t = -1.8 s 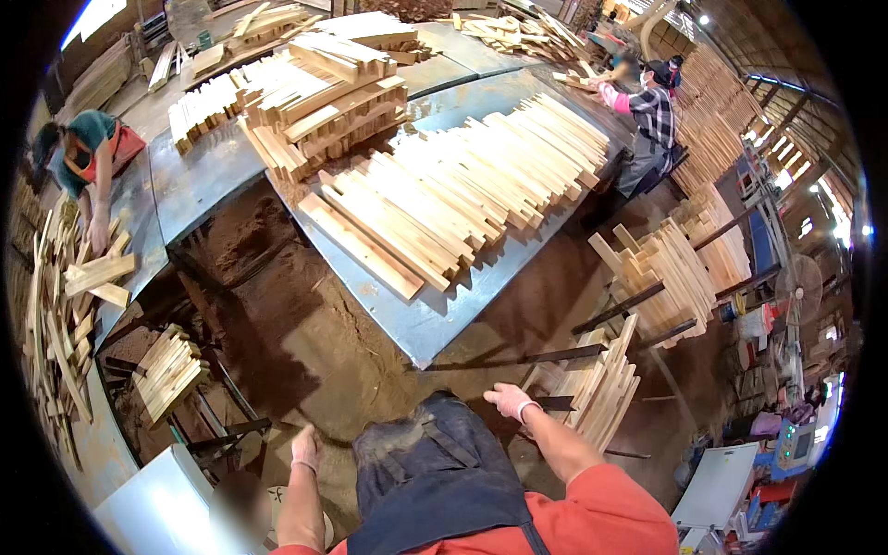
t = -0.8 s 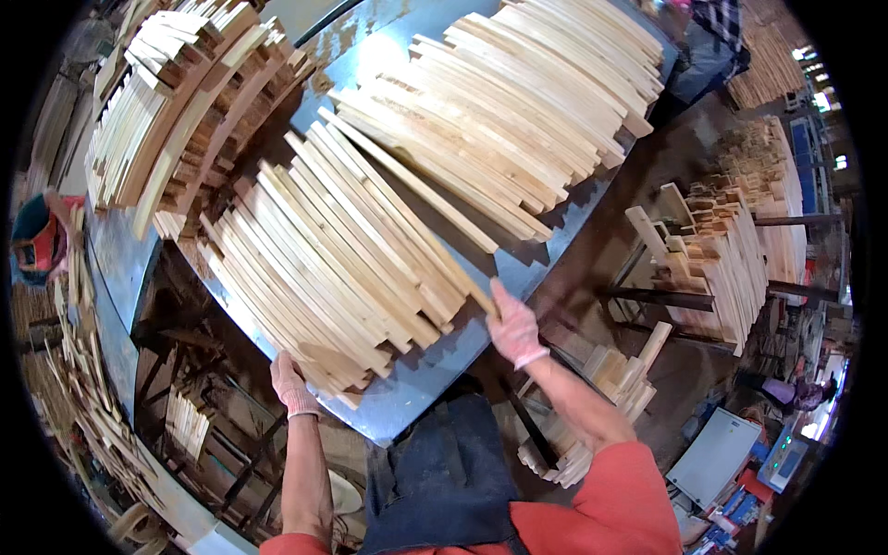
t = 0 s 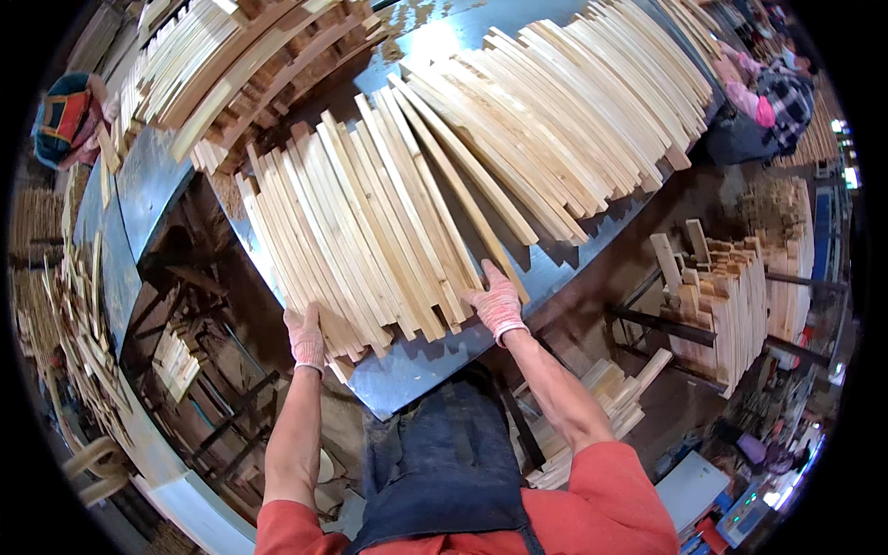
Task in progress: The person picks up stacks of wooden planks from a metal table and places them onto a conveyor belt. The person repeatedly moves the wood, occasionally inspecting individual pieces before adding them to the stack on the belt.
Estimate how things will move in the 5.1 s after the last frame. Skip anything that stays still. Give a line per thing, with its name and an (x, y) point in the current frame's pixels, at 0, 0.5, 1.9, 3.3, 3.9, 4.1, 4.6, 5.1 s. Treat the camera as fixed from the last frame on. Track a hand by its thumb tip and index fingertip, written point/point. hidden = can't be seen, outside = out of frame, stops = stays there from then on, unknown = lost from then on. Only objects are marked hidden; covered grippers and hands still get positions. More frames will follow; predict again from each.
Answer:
bundle of pale wooden planks: (358, 229) (352, 237) (321, 228) (355, 229) (368, 277) (346, 309) (247, 493) outside
single pale wooden plank: (433, 194) (455, 212) (168, 86) hidden hidden hidden hidden hidden
left hand: (312, 305)/(299, 300) (320, 309)/(307, 301) (195, 105)/(195, 101) (277, 289)/(274, 285) (312, 332)/(315, 316) (299, 373)/(303, 352) (263, 532)/(246, 510) outside
right hand: (466, 289)/(487, 261) (511, 297)/(518, 275) (371, 281)/(369, 247) (455, 180)/(458, 162) (467, 227)/(461, 231) (449, 242)/(442, 252) (240, 419)/(249, 417) (229, 531)/(231, 527)

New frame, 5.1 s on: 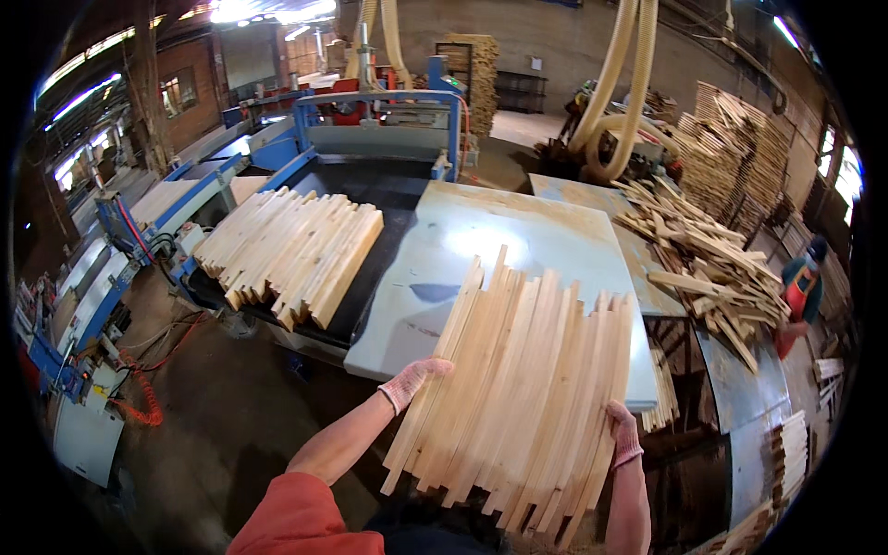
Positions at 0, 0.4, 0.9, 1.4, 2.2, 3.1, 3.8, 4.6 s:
bundle of pale wooden planks: (516, 395) (487, 338) (491, 304) (501, 300) (512, 301) stops
small bunch of wooden planks: hidden hidden (420, 294) (416, 286) (372, 265) (389, 281) stops
left hand: (447, 368)/(456, 368) (441, 307)/(440, 309) (443, 297)/(421, 284) (433, 296)/(408, 264) (371, 286)/(358, 254) (199, 252)/(181, 237) (197, 237)/(196, 232) (278, 331)/(292, 342)
right hand: (609, 404)/(603, 402) (569, 332)/(564, 332) (577, 297)/(572, 305) (583, 290)/(576, 295) (590, 289)/(583, 294) (409, 280)/(419, 280) (397, 256)/(411, 259) (373, 311)/(385, 306)

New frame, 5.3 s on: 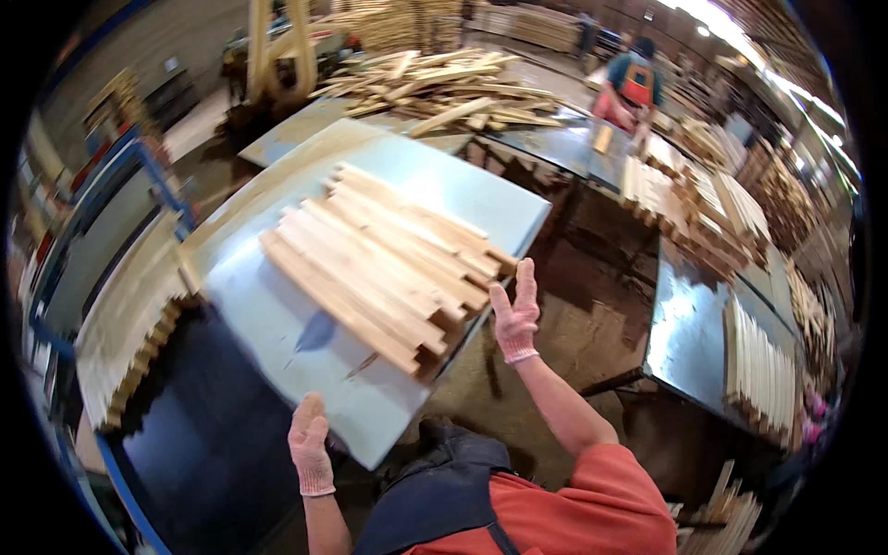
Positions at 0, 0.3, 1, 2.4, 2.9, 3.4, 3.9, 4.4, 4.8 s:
bundle of pale wooden planks: (388, 266) (388, 266) (384, 258) (154, 500) (162, 483) stops
left hand: (323, 421)/(310, 397) (337, 364)/(311, 347) (360, 336)/(353, 329) (162, 521)/(151, 528) (159, 486)/(155, 468) (533, 377)/(534, 369) (561, 311)/(557, 315) (594, 228)/(591, 233) (596, 207)/(589, 212)
right hand: (494, 289)/(526, 261) (484, 258)/(513, 250) (423, 208)/(435, 211) (182, 495)/(189, 479) (312, 510)/(320, 502) (567, 407)/(564, 409) (585, 405)/(573, 414) (605, 317)/(608, 315) (663, 251)/(663, 254)

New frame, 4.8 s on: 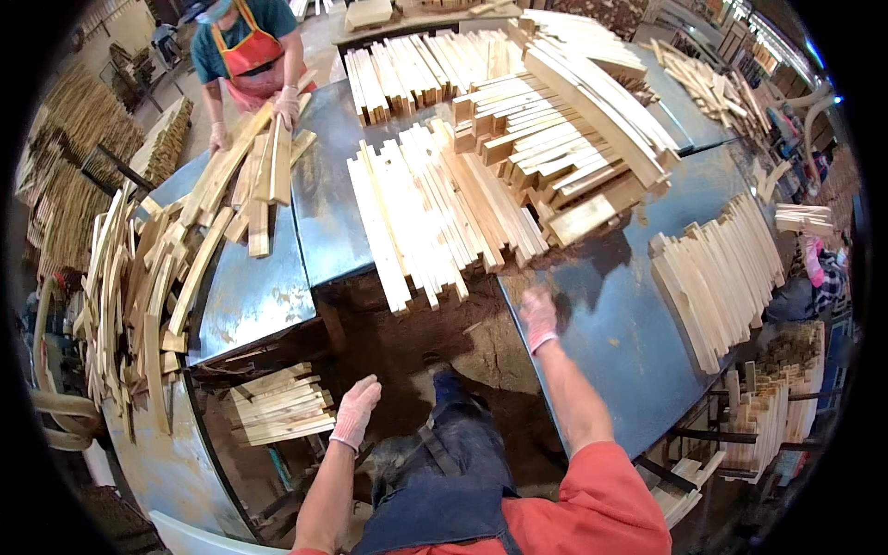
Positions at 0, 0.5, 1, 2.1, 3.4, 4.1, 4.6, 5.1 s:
bundle of knotty wooden planks: (441, 208) (426, 197) (415, 200) (387, 260) outside outside hidden hidden
left hand: (377, 386)/(375, 379) (370, 258)/(362, 256) (344, 227)/(328, 222) (341, 317)/(341, 314) outside unknown
right hand: (528, 291)/(531, 293) (519, 280)/(524, 279) (498, 205)/(506, 195) (489, 264)/(485, 268) outside outside unknown

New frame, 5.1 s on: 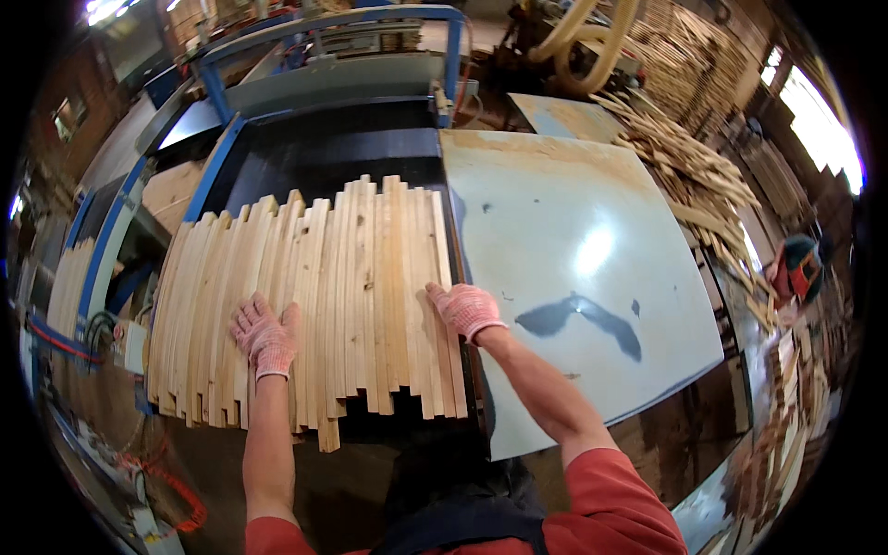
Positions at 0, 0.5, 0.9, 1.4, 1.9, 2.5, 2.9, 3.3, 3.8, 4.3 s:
bundle of knotty wooden planks: (372, 302) (529, 362) stops
left hand: (290, 309)/(253, 296) (410, 354)/(413, 337) (593, 467)/(588, 465) (532, 458)/(521, 457) (654, 444)/(651, 445) (673, 533)/(666, 531) (682, 542)/(682, 536) (691, 544)/(687, 537) (690, 534)/(694, 524) (703, 543)/(697, 539)
right hand: (432, 285)/(453, 306) (481, 412)/(471, 396) (575, 492)/(565, 493) (535, 551)/(526, 554) outside unknown

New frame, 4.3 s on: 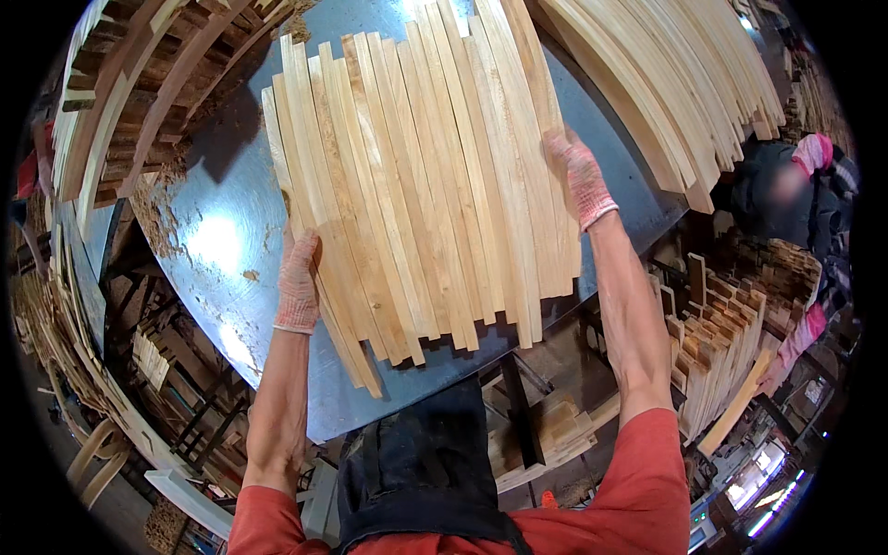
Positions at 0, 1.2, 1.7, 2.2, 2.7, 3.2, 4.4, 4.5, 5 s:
bundle of tan wooden planks: (423, 187) (212, 506) (237, 553) (244, 538) (235, 535) (234, 527) stops
small bunch of wooden planks: hidden hidden hidden (281, 554) outside outside outside stops
left hand: (308, 230)/(317, 215) (237, 540)/(216, 513) outside outside outside outside outside outside outside
right hand: (549, 133)/(543, 125) (241, 473)/(242, 461) (191, 520)/(193, 513) (198, 515)/(201, 511) (193, 516)/(186, 501) (191, 511)/(184, 499) outside outside outside

